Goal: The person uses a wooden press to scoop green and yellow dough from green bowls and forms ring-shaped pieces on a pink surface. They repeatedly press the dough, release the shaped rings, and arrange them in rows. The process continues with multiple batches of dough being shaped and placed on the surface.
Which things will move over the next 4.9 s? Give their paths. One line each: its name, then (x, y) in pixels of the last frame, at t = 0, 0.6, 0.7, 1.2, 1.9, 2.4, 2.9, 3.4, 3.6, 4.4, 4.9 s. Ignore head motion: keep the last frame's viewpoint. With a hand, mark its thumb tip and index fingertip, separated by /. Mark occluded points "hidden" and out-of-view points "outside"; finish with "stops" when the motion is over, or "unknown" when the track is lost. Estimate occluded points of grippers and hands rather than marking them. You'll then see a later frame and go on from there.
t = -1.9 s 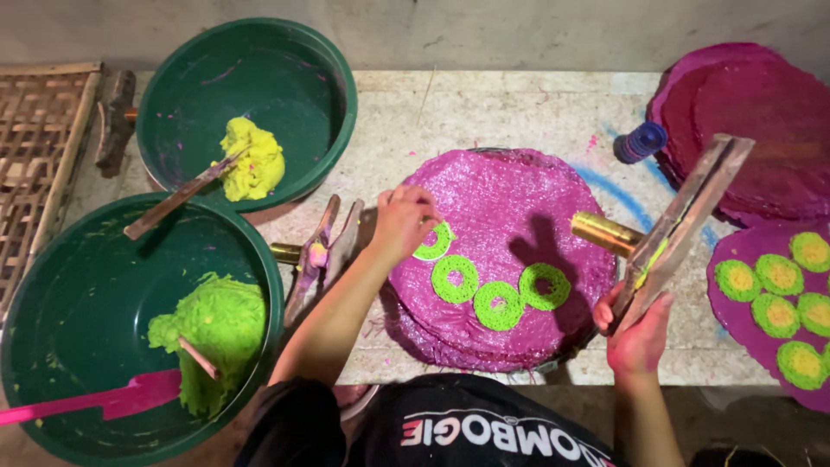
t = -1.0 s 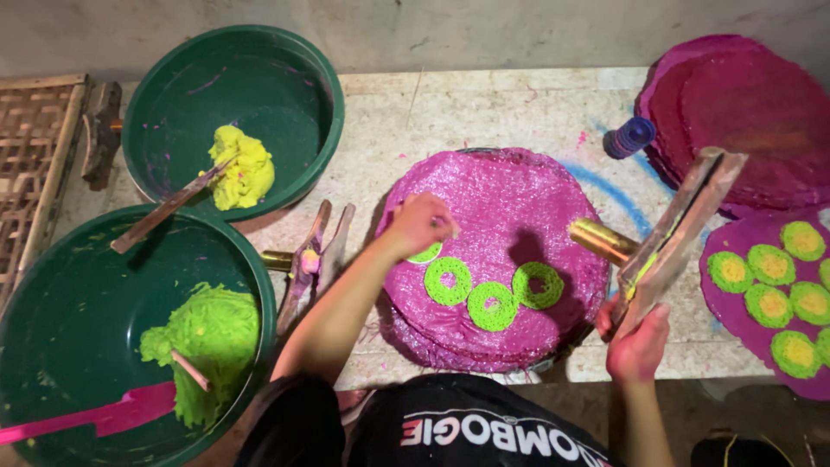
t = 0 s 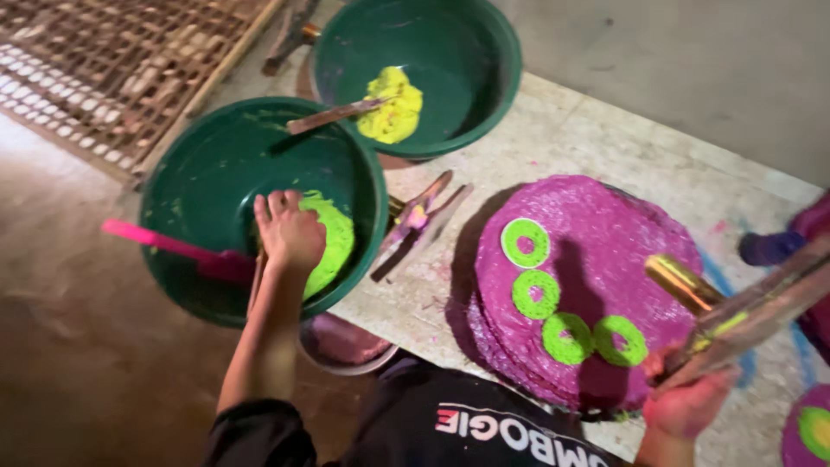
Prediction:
wooden dough press with brass barrel: (733, 318) (775, 356) (780, 363) (725, 310) (456, 408) (234, 303) (156, 263) (212, 257) (201, 249) (285, 229) (275, 222)
thin white ring mold: (525, 243) (531, 242) (532, 242) (572, 184) stops
wooden spatula with green dough: (257, 283) (257, 283) (257, 283) (257, 283) (257, 283) (278, 247) (295, 218) (320, 227) (330, 244) (295, 237) (289, 232)
left hand: (324, 222)/(322, 211) (518, 270)/(544, 207) (515, 270)/(541, 208) (611, 290)/(669, 230) (412, 394)/(452, 375) (226, 336)/(274, 299) (194, 257)/(148, 246) (226, 245)/(192, 230) (223, 238)/(185, 223) (298, 237)/(278, 196) (278, 229)/(249, 182)
right hand: (743, 383)/(689, 352) (769, 424)/(705, 390) (772, 426)/(709, 391) (697, 373)/(689, 366) (518, 454)/(513, 421) (302, 157)/(278, 148) (314, 235)/(319, 226) (343, 226)/(328, 220) (371, 241)/(336, 241) (344, 233)/(320, 223) (349, 236)/(333, 222)

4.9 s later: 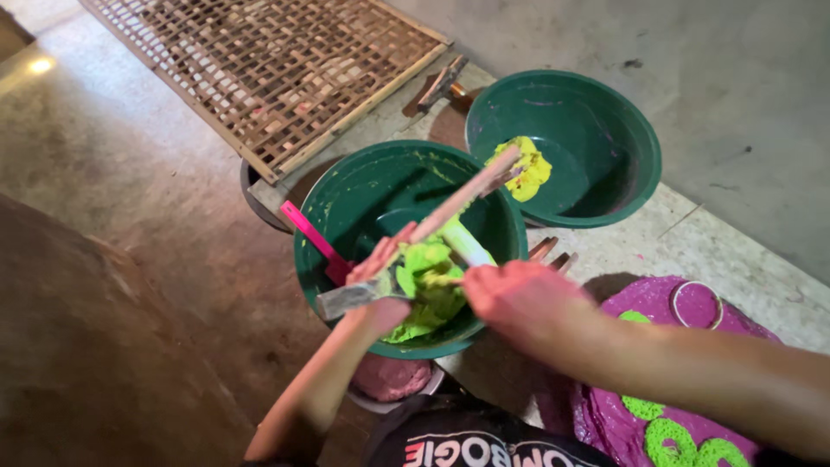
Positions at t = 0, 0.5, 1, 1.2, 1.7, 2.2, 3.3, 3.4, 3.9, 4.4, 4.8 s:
wooden dough press with brass barrel: (415, 259) (398, 256) (402, 250) (396, 248) (353, 206) (307, 174) (686, 458) (688, 445) outside outside outside
wooden spatula with green dough: (447, 280) (439, 276) (426, 268) (437, 267) (435, 283) (428, 280) (431, 320) stops
stack of round pink sheets: (685, 383) (685, 383) (685, 383) (685, 383) (685, 383) (685, 383) (685, 383) (685, 383) (645, 410) (673, 408) (674, 412)
left hand: (414, 266)/(408, 216) (394, 244)/(388, 204) (412, 252)/(401, 206) (397, 246)/(388, 209) (381, 220)/(353, 193) (310, 187)/(298, 168) outside/(700, 447) (653, 455)/(693, 438) (614, 314)/(618, 299) (584, 389)/(556, 320) (599, 379)/(561, 302)
right hand: (504, 304)/(490, 285) (498, 295)/(490, 278) (460, 279)/(456, 264) (501, 289)/(487, 272) (464, 300)/(447, 263) (448, 301)/(428, 275) outside/(780, 453) outside outside outside outside

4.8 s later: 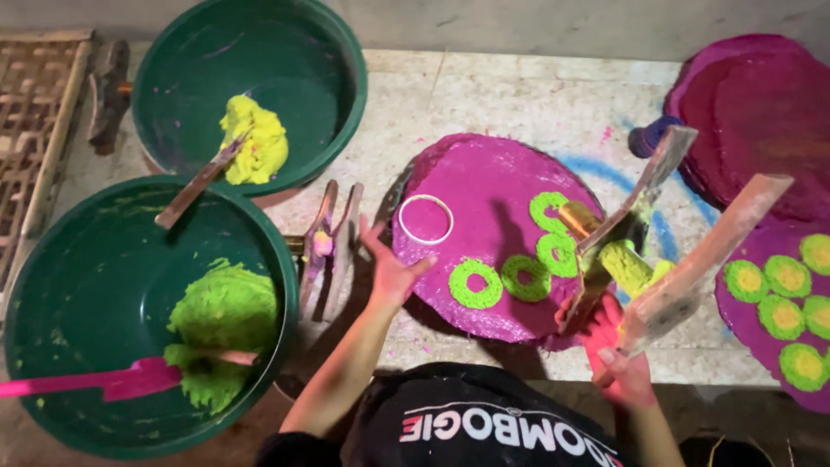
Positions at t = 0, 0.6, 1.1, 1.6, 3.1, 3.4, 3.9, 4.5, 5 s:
wooden dough press with brass barrel: (633, 263) (666, 259) (686, 280) (668, 277) (467, 238) (468, 246) (456, 239) (620, 244) (705, 285)
thin white ring mold: (425, 219) (425, 219) (425, 219) (431, 243) (438, 272) (438, 272) (438, 272) (441, 265) (480, 239)
stack of round pink sheets: (499, 239) (518, 189) (508, 239) (502, 241) stops
left hand: (435, 259)/(369, 218) (449, 236)/(459, 229) (429, 296)/(442, 273) (434, 272)/(436, 267) (353, 176)/(378, 164) (371, 184)/(387, 176) (358, 160)/(378, 165) (439, 298)/(440, 217) (471, 275)/(479, 196)
right hand: (599, 352)/(590, 288) (619, 344)/(612, 285) (630, 360)/(635, 300) (622, 359)/(625, 299) (527, 242)/(505, 279) (519, 249)/(514, 295) (501, 253)/(494, 281) (689, 296)/(614, 284) (772, 362)/(644, 321)

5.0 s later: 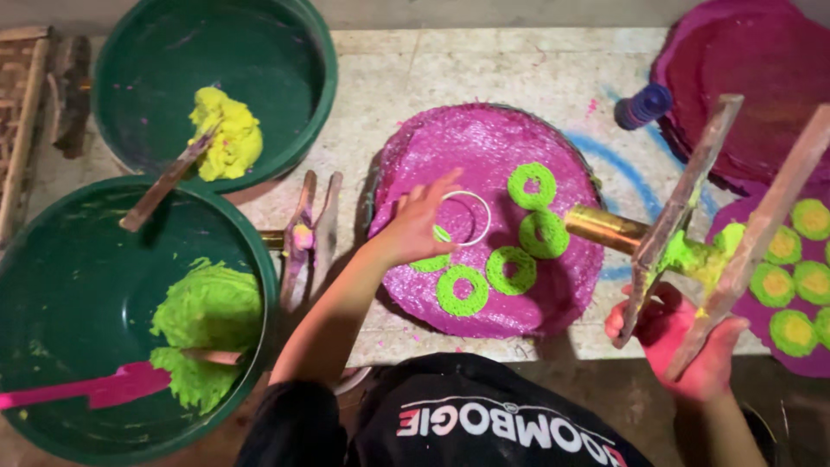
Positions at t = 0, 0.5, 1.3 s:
wooden dough press with brass barrel: (687, 253) (564, 235) (510, 201)
thin white ring mold: (462, 218) (481, 231) (481, 231)
left hand: (455, 255)/(458, 174) (468, 177)/(516, 144) (420, 144)/(435, 153)
right hand: (753, 326)/(628, 292) (630, 267)/(579, 291) (546, 207)/(550, 236)

